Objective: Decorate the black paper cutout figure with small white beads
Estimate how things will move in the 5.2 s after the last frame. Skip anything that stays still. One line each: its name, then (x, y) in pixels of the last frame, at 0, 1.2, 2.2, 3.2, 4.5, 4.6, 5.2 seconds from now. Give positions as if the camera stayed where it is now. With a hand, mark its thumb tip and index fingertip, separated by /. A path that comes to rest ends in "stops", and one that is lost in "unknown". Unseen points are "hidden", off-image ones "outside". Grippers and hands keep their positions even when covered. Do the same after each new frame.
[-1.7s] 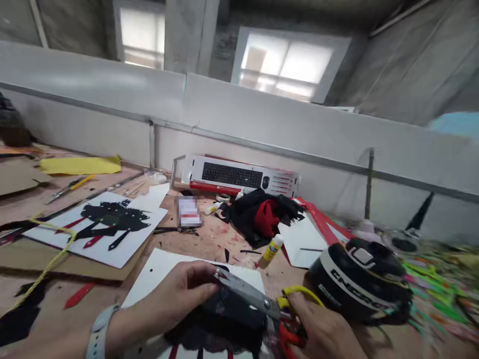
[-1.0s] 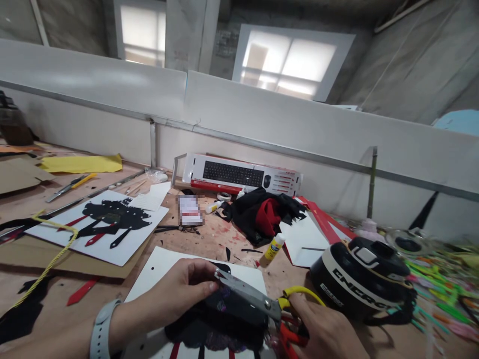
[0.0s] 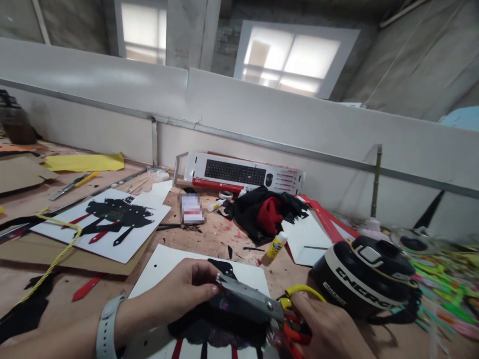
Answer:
scissors with red and yellow handles: (274, 308) (279, 300) hidden (276, 320) (276, 312) (280, 298) (287, 283)
left hand: (221, 292)/(223, 288) (220, 270)/(221, 249) (219, 270)/(221, 244) (224, 265)/(216, 241) (218, 256)/(213, 239) (216, 253)/(212, 237) (192, 227)/(203, 227)

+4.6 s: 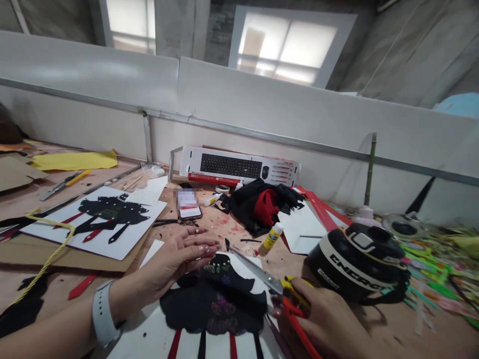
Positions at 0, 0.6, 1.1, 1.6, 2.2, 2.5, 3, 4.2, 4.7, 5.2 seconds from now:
scissors with red and yellow handles: (275, 285) (280, 271) (285, 271) stops
pink tweezers: hidden (285, 352) (279, 338) (274, 317) (264, 252) (254, 255) (263, 266) (260, 297) (257, 288) (229, 298)
left hand: (212, 245)/(208, 230) (188, 221)/(198, 221) (191, 225)/(198, 224) (223, 265)/(221, 250) (205, 240)/(210, 238) (207, 241)/(213, 243) (203, 251)/(214, 255) (199, 244)/(210, 248) (200, 244)/(211, 251) (198, 243)/(215, 251)
right hand: (277, 304)/(293, 309) (291, 282)/(292, 280) (291, 340)/(297, 349) (274, 318)/(261, 276) (257, 244)/(254, 247) (243, 246)/(248, 250) (247, 262)/(236, 264) (229, 298)/(222, 289) (229, 293)/(222, 286) (232, 313)/(213, 298)

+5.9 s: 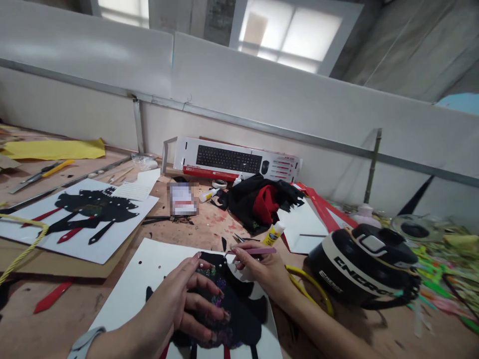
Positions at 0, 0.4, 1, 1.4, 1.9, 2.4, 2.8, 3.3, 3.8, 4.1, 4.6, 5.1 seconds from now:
pink tweezers: (251, 251) (250, 253) (252, 254) (253, 255) (255, 253) (254, 252) (255, 252) (258, 250) (264, 246) (268, 246) (276, 284) outside
left hand: (196, 251)/(209, 266) (197, 253)/(211, 277) (204, 250)/(206, 258) (221, 254)/(218, 226) (228, 252)/(223, 230) (231, 256)/(228, 232) (232, 257)/(229, 233) (227, 258)/(228, 234) (229, 252)/(225, 234) (228, 252)/(225, 229) (211, 273)/(210, 241) (210, 269)/(211, 244)
right hand: (233, 248)/(232, 252) (232, 249)/(230, 252) (232, 250)/(230, 254) (233, 250)/(231, 255) (234, 249)/(231, 254) (235, 249)/(231, 253) (236, 248)/(232, 253) (238, 246)/(236, 250) (246, 238)/(243, 244) (248, 236)/(244, 242) (258, 277)/(244, 262) outside

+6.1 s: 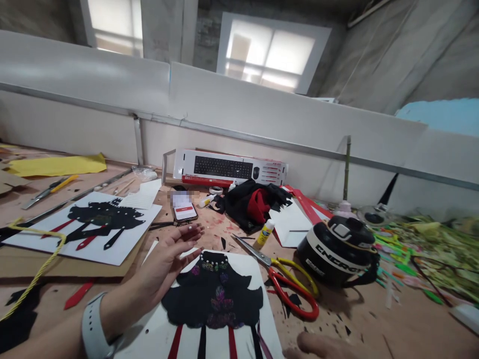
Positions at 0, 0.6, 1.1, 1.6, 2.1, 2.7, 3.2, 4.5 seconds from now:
pink tweezers: (264, 343) (295, 344) (320, 344) (272, 355) (286, 343) (244, 269) (255, 267) (250, 261)
left hand: (199, 241)/(198, 226) (204, 249)/(202, 232) (207, 249)/(205, 234) (206, 250)/(205, 236) (213, 259)/(211, 241) (219, 262)/(215, 242) (196, 241)/(211, 244) (192, 241)/(217, 253)

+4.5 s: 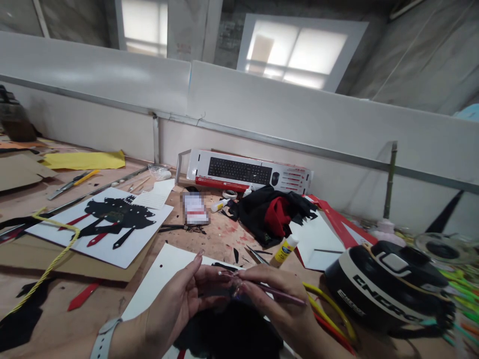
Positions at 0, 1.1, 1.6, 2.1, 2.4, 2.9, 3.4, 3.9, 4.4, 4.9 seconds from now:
pink tweezers: (271, 291) (273, 287) (272, 291) (260, 271) (253, 278) (273, 289) (271, 296) (261, 275) (269, 264) (259, 272)
left hand: (201, 254)/(229, 272) (199, 250)/(229, 270) (204, 253)/(230, 277) (205, 258)/(233, 284) (205, 262)/(231, 302) (202, 252)/(230, 277) (202, 256)/(227, 277) (205, 260)/(228, 290) (217, 273)/(230, 312) (237, 329)/outside
right hand: (241, 284)/(235, 275) (245, 283)/(242, 275) (243, 289)/(236, 281) (243, 269)/(242, 272) (240, 276)/(239, 281) (245, 287)/(241, 281) (243, 293)/(235, 285) (242, 272)/(241, 276) (250, 264)/(248, 268) (239, 270)/(236, 270)

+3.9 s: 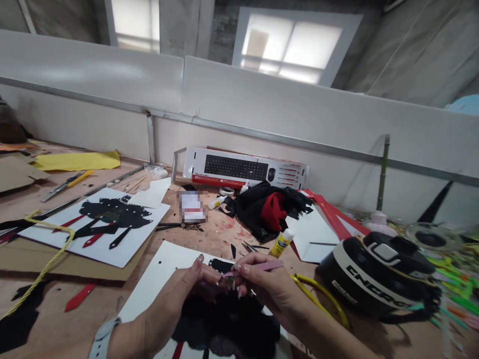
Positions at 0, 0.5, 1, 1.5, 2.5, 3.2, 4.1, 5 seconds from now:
pink tweezers: (256, 268) (264, 258) (255, 266) (253, 267) (251, 267) (254, 264) (268, 250) (296, 316)
left hand: (201, 256)/(225, 285) (213, 268)/(227, 306) (233, 321)/(237, 358) (236, 326)/outside (223, 255)/(220, 256) (231, 264)/(221, 261) (219, 257)/(226, 264) outside/(202, 257)
right hand: (238, 266)/(237, 271) (245, 258)/(244, 263) (236, 265)/(232, 264) (235, 265)/(231, 266) (236, 265)/(231, 263) (236, 263)/(233, 262) (249, 242)/(248, 246) (272, 301)/(261, 302)

